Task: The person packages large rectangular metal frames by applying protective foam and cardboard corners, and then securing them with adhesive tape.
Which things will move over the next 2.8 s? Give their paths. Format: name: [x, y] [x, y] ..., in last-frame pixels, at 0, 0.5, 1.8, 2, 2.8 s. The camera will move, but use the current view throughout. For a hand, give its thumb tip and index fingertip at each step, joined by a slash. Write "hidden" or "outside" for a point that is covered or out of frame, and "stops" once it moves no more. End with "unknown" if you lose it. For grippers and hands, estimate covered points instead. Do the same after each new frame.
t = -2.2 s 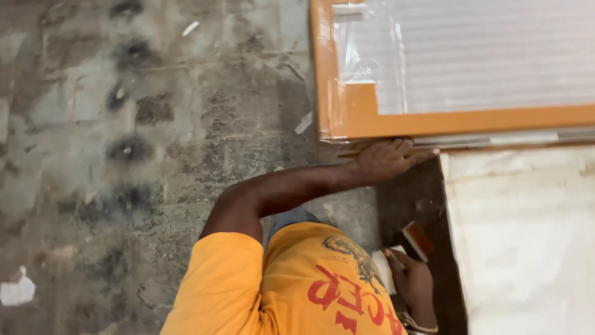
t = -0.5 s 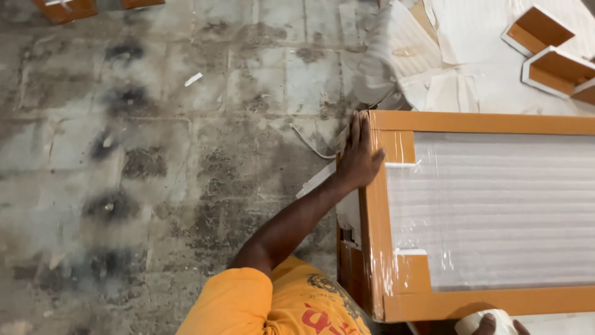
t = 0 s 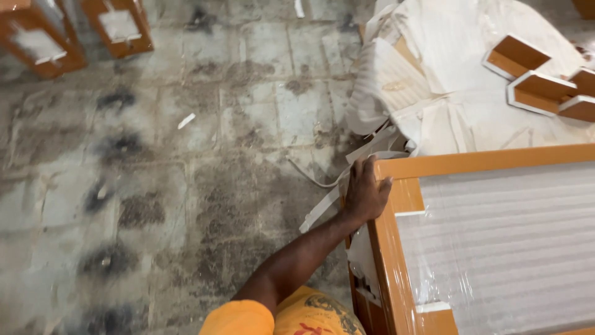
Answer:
roll of clear packing tape: hidden hidden [389, 109] [389, 112] [388, 128]
left hand: [391, 181]/[375, 154] [392, 183]/[377, 156] [358, 198]/[374, 183] [362, 192]/[374, 179] [373, 190]/[377, 184]

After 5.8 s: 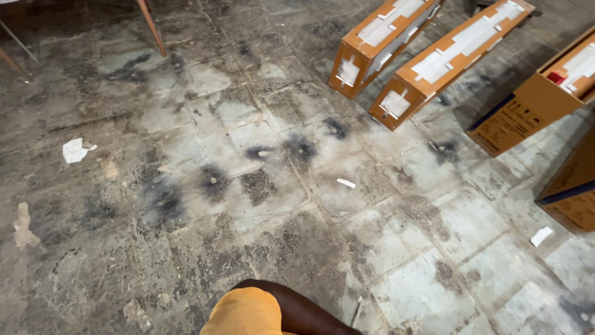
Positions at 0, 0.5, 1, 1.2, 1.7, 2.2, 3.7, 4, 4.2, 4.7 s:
roll of clear packing tape: hidden hidden outside outside [407, 316] outside hidden outside outside outside

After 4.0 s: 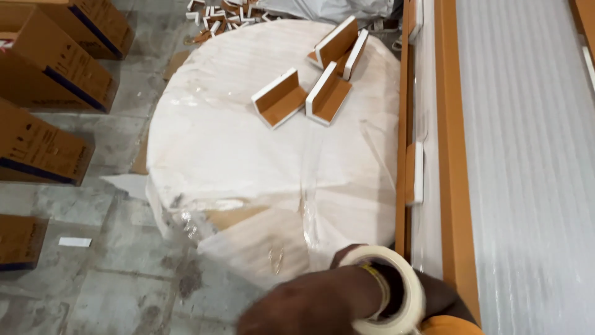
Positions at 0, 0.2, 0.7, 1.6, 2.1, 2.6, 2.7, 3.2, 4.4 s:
roll of clear packing tape: [381, 290] [382, 221] [323, 126] [555, 243] [543, 263] [542, 270] [540, 271] [548, 278] [535, 260]
L-shaped cardboard and foam corner protector: [327, 94] [327, 94] [327, 94] [559, 142] [539, 177] [538, 184] [540, 187] [550, 194] [539, 193]
left hand: outside/[353, 312] [377, 255]/[366, 225] [316, 215]/[300, 204] [395, 184]/[391, 165] [442, 161]/[430, 147] [424, 159]/[425, 160] [421, 156]/[428, 158] [430, 149]/[429, 150] [421, 160]/[424, 162]
right hand: [267, 318]/[240, 305] [285, 194]/[278, 188] [303, 101]/[316, 86] [569, 175]/[575, 150] [565, 208]/[559, 190] [563, 219]/[554, 203] [565, 221]/[556, 200] [567, 227]/[556, 224] [563, 219]/[552, 207]

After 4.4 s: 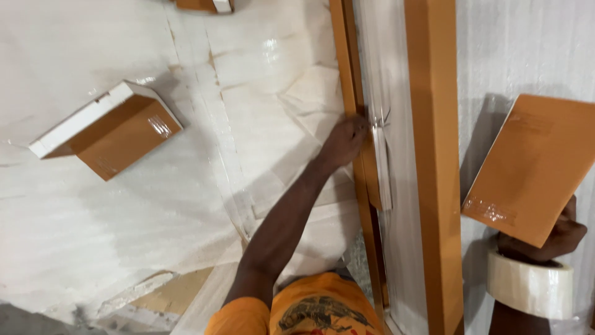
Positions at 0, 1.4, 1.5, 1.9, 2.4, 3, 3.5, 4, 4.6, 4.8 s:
roll of clear packing tape: [530, 283] [544, 284] [536, 277] [532, 264] [550, 270] [520, 272] [514, 281] [461, 269] outside outside
L-shaped cardboard and foam corner protector: [530, 167] [542, 159] [536, 153] [530, 132] [482, 171] [457, 167] [442, 179] [430, 177] [496, 186] [496, 186]
L-shaped cardboard and foam corner protector: [110, 130] [110, 130] [110, 130] [110, 130] [110, 130] [110, 130] [110, 130] [110, 130] [163, 133] [261, 218]
left hand: [364, 127]/[367, 125] [389, 92]/[382, 101] [385, 89]/[381, 93] [455, 246]/[461, 221] [458, 268]/[451, 238] [446, 256]/[458, 242] [342, 255]/[339, 224] [186, 215]/[157, 202] [139, 151]/[132, 148] [221, 223]/[227, 211]
right hand: [563, 212]/[548, 192] [585, 202]/[545, 192] [584, 205]/[545, 194] [564, 182]/[547, 170] [521, 180]/[499, 169] [470, 182]/[499, 152] [444, 190]/[496, 150] [406, 190]/[447, 163] [350, 297]/[362, 257] outside/[335, 255]

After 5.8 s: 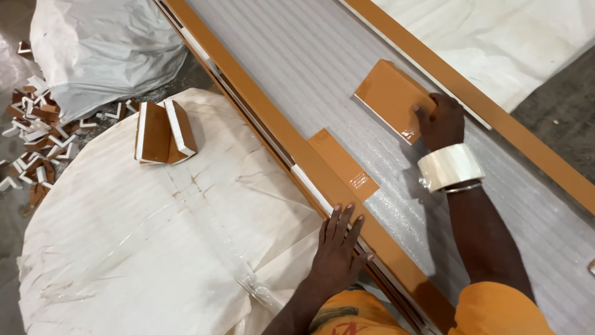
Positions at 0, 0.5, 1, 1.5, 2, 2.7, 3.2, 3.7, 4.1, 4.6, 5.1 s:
roll of clear packing tape: [451, 167] [463, 160] [463, 179] [480, 181] [476, 172] [479, 161] [387, 175] [190, 153] [181, 152] [203, 138] [209, 10]
L-shaped cardboard and foam corner protector: [395, 100] [417, 88] [415, 93] [419, 90] [421, 90] [428, 77] [368, 41] stops
pair of cardboard and foam corner protectors: [165, 132] [165, 132] [165, 132] [165, 132] [165, 132] [165, 132] [165, 132] [165, 132] [145, 112] [140, 155] [142, 5]
left hand: [372, 254]/[360, 217] [366, 250]/[362, 215] [405, 176]/[402, 136] [427, 108]/[425, 70] [429, 97]/[424, 70] [290, 188]/[288, 175] [202, 279]/[194, 285] [198, 275]/[184, 288] [199, 272]/[185, 282] [199, 272]/[186, 281] [198, 267]/[186, 277]
right hand: [414, 109]/[431, 97] [443, 104]/[457, 95] [427, 111]/[476, 108] [442, 99]/[464, 95] [448, 91]/[467, 86] [451, 99]/[474, 85] [291, 142]/[288, 112] [129, 173]/[108, 149] [132, 148]/[137, 127] [150, 145]/[145, 107] outside

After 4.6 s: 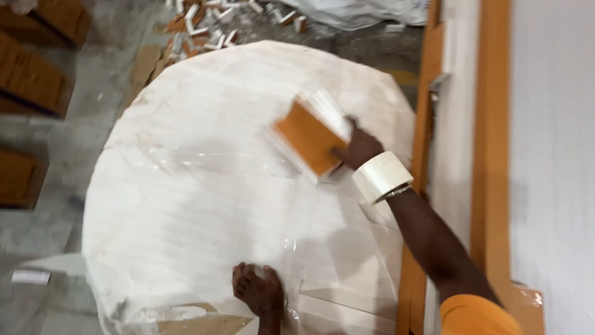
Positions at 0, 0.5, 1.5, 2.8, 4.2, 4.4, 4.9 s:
roll of clear packing tape: [382, 177] [571, 115] outside outside outside outside outside
large foam-wrapped frame with cardboard edges: [530, 186] [530, 186] [530, 186] [530, 186] [551, 332] [540, 311] [580, 288]
pair of cardboard and foam corner protectors: [311, 133] [478, 40] hidden hidden hidden hidden hidden
left hand: [266, 268]/[252, 266] [267, 259]/[253, 259] [259, 257]/[239, 256] outside outside outside outside
right hand: [335, 143]/[362, 108] [525, 25]/[560, 3] outside outside outside outside outside

